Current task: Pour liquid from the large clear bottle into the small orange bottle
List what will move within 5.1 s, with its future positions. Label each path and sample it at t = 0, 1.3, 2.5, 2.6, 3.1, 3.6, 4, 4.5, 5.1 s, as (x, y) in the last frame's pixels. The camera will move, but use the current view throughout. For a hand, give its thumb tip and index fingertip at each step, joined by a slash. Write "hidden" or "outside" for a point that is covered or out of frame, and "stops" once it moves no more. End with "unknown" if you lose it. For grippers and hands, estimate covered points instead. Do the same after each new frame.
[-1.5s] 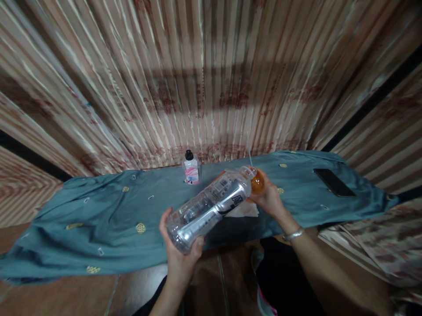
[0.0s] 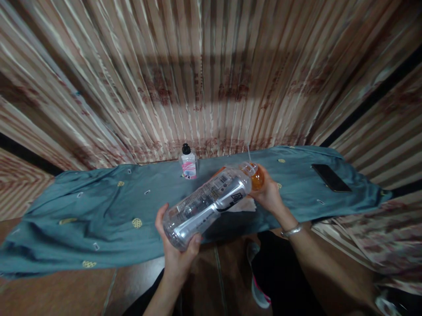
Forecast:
left hand: (197, 230)/(166, 207) (201, 234)/(166, 206) stops

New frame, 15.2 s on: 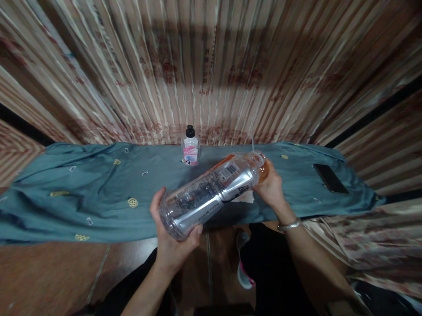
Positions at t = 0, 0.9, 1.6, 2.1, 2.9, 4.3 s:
left hand: (201, 221)/(164, 191) (202, 220)/(165, 189) (202, 220)/(167, 188) (202, 220)/(166, 187) (201, 220)/(164, 188) (195, 220)/(157, 186)

